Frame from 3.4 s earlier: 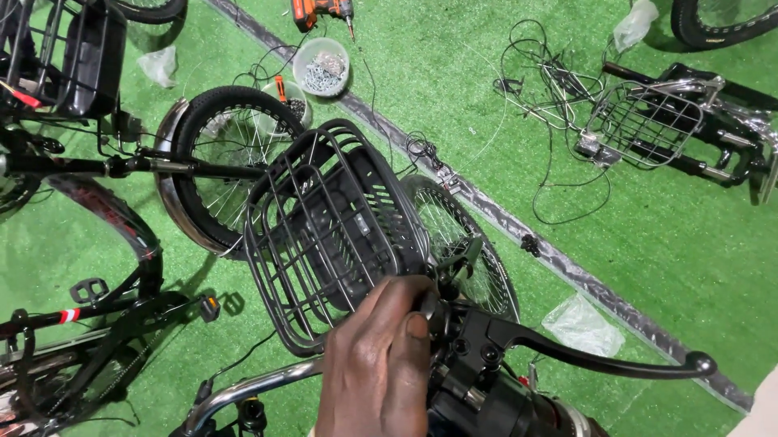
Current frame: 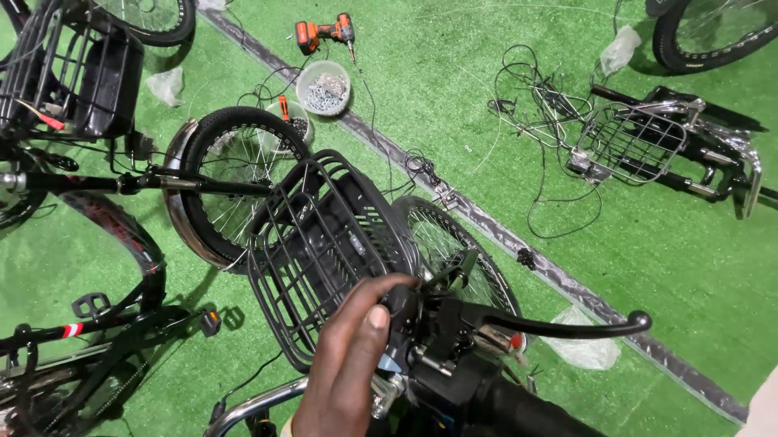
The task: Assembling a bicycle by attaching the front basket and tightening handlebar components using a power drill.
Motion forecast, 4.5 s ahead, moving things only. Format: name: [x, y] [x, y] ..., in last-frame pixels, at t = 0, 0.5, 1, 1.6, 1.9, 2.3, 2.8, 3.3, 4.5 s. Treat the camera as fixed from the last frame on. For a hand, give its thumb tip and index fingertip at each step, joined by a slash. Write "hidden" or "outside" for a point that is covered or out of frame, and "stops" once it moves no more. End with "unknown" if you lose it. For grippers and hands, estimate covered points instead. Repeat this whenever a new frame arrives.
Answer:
black bicycle with front basket: [389, 364] [378, 399] [355, 381] [359, 359] [374, 348] [333, 385] [344, 403] outside [364, 367]
left hand: [377, 308]/[417, 277] [364, 282]/[414, 292] [413, 275]/[420, 282] [434, 281]/[435, 270] [423, 247]/[428, 261] [378, 336]/[403, 265] [410, 338]/[431, 273] [400, 359]/[417, 297] outside/[174, 409]

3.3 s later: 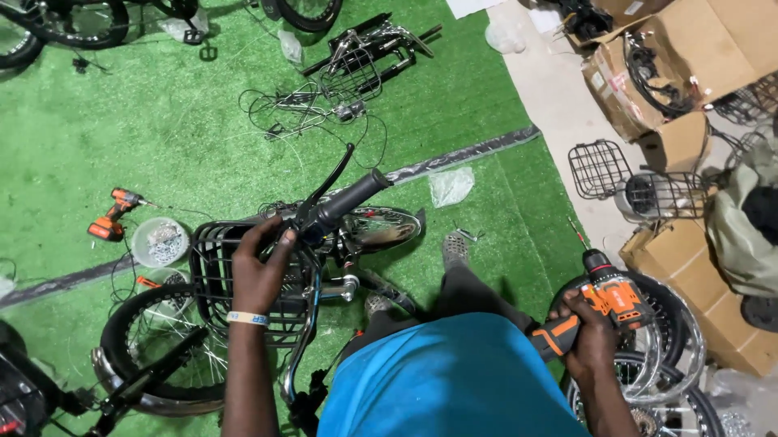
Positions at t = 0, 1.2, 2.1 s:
orange and gray cordless drill with red collar: [604, 303] [487, 286] [467, 298]
left hand: [291, 235]/[281, 219] [297, 426]/[279, 426] [338, 405]/[326, 396]
right hand: [567, 296]/[569, 296] [471, 287]/[466, 297] [431, 311]/[433, 295]

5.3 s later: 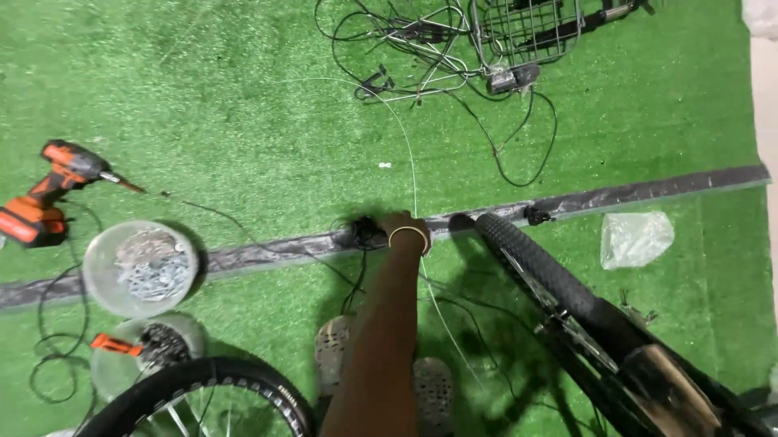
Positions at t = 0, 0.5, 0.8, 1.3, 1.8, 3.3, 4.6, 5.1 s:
black handlebar display unit with cable: [395, 227] [381, 235] [334, 260] outside hidden hidden hidden hidden
left hand: [422, 238]/[416, 228] [384, 263]/[384, 254] [331, 284]/[311, 284] outside unknown

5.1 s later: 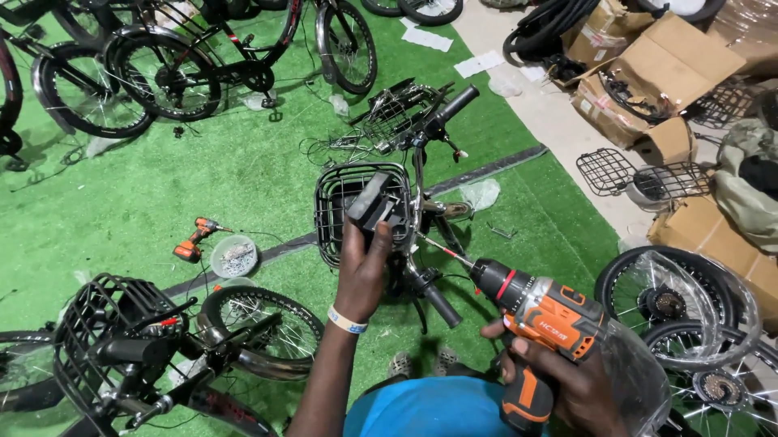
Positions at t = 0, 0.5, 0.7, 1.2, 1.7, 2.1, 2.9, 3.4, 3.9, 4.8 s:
orange and gray cordless drill with red collar: [543, 322] [560, 312] [571, 304] [574, 292] [574, 294] [570, 294] [475, 292] [490, 240] [469, 225] [476, 223]
black handlebar display unit with cable: [374, 204] [394, 192] [400, 186] [414, 195] [411, 203] [404, 227] [405, 285] [399, 246] [399, 230] [391, 212]
left hand: [384, 224]/[376, 182] [399, 211]/[397, 182] [413, 207]/[402, 169] [436, 215]/[423, 190] [441, 218]/[404, 201] [430, 237]/[414, 220] [430, 299]/[418, 280] [409, 267]/[407, 245] [415, 243]/[399, 232] [400, 231]/[386, 203]
right hand: [519, 342]/[506, 311] [532, 325]/[512, 304] [540, 319]/[522, 298] [543, 315]/[538, 314] [539, 320]/[550, 331] [539, 330]/[522, 326] [439, 309]/[446, 303] [461, 257]/[464, 250] [442, 241]/[440, 239] [454, 232]/[454, 232]

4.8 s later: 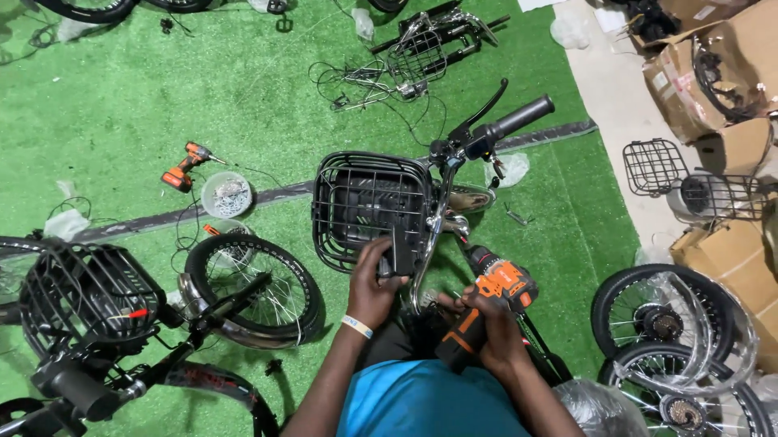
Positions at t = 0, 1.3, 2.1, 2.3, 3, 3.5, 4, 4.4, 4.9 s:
orange and gray cordless drill with red collar: [496, 291] [443, 259] [476, 278] [451, 268] [454, 259] [456, 259] [454, 260] [452, 259] [449, 264]
black handlebar display unit with cable: [397, 254] [395, 280] [406, 250] [407, 252] [407, 249] [409, 248] [410, 244] [401, 251] [404, 257]
left hand: [404, 279]/[393, 241] [385, 264]/[400, 272] [418, 252]/[397, 234] [420, 257]/[400, 237] [421, 259]/[404, 240] [419, 257]/[408, 245] [414, 250]/[406, 246] [407, 243]/[405, 246] [408, 251]/[408, 246]
right hand: [468, 297]/[468, 293] [416, 276]/[420, 264] [454, 265]/[454, 274] [433, 261]/[435, 267] [435, 252]/[432, 257] [435, 251]/[433, 256] [434, 250]/[429, 252] [436, 246]/[433, 247] [445, 248]/[443, 253]

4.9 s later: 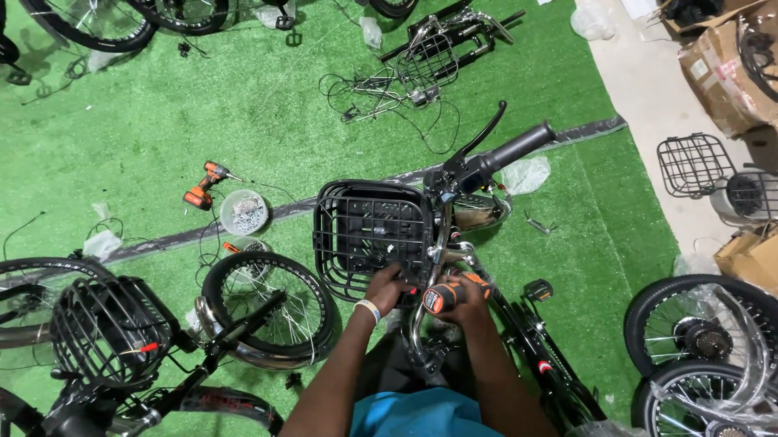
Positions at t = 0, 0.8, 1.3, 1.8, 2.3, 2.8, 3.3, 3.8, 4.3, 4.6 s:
orange and gray cordless drill with red collar: [459, 290] [482, 319] [479, 305] [473, 303] [465, 293] [462, 292] [461, 294] [492, 309] [538, 338] [531, 343]
black handlebar display unit with cable: [408, 288] [417, 280] [412, 273] [407, 269] [408, 266] [410, 270] [418, 268] [421, 272] [415, 269] [414, 269]
left hand: [412, 283]/[413, 276] [426, 275]/[420, 272] [422, 269]/[414, 270] [411, 268]/[407, 267] [417, 266]/[408, 265] [420, 270]/[407, 267] [436, 281]/[413, 275] stops
right hand: [454, 273]/[453, 278] [463, 353]/[463, 313] [444, 293]/[453, 299] [443, 284]/[442, 290] [438, 279]/[437, 284] [437, 283]/[437, 290] [435, 282]/[440, 294] [485, 292]/[472, 311] [514, 343]/[518, 344] [510, 340]/[507, 350]

